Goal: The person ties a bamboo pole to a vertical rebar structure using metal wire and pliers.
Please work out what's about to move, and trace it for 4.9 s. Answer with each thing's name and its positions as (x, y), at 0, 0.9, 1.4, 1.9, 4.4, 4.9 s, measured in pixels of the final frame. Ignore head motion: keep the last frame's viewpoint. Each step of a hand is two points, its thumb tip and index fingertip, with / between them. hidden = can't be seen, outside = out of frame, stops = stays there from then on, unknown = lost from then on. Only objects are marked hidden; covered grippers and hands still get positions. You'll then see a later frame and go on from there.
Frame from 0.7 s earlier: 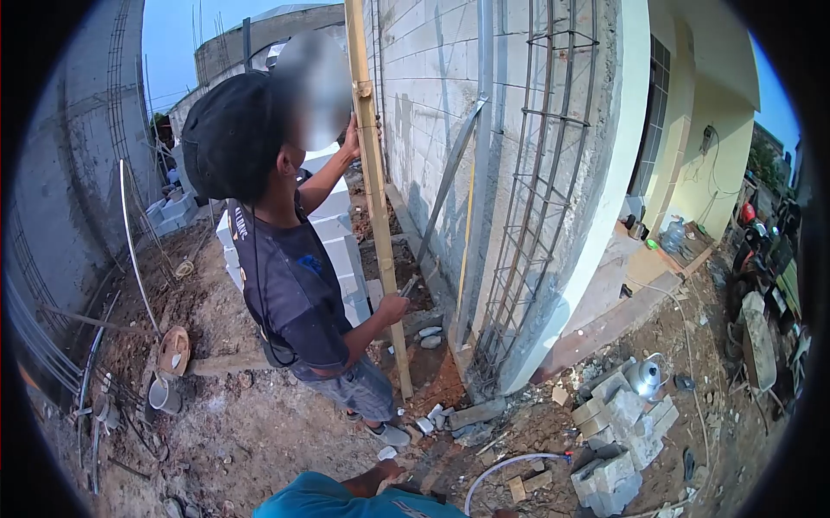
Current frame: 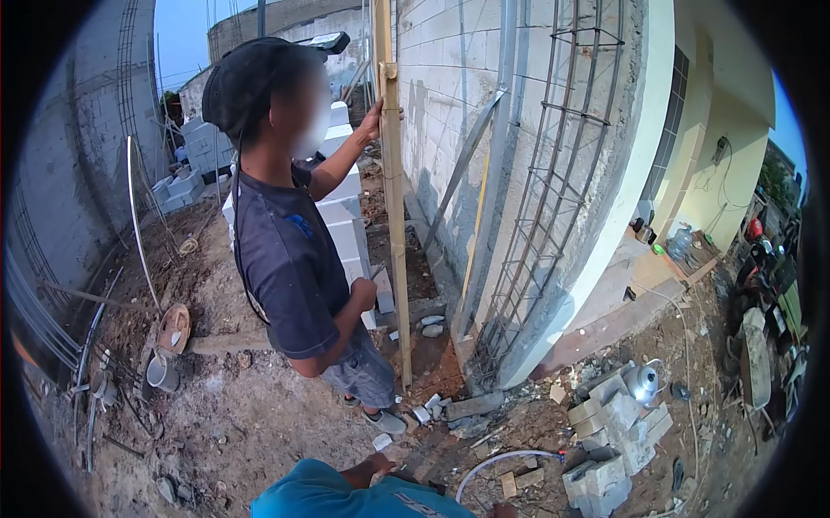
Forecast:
long bamboo pole: (393, 175) (401, 176) (412, 183) (417, 189) hidden hidden
orange-handled pliers: (373, 276) (404, 157) (405, 153) (440, 148) hidden hidden
left hand: (389, 470)/(396, 465) (407, 462)/(392, 468) (403, 470)/(390, 469) (397, 369)/(383, 360) unknown

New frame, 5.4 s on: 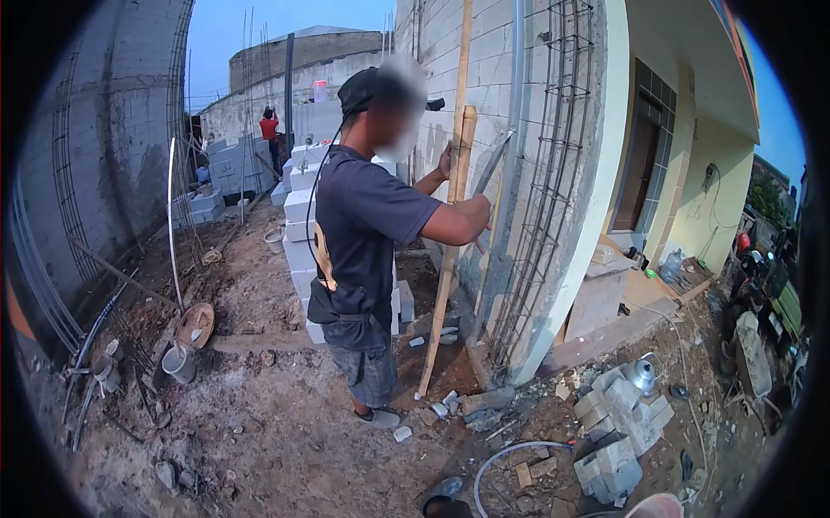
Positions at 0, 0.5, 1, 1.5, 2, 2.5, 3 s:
long bamboo pole: (458, 175) (439, 239) (429, 243) (431, 258) (440, 231) (444, 223) (446, 212)
orange-handled pliers: hidden (472, 228) (469, 211) (466, 195) (418, 236) (457, 197) (458, 199)
left hand: (373, 508)/(364, 508) (345, 517)/outside outside outside outside outside outside
right hand: outside (487, 503)/(489, 507) outside outside outside outside outside

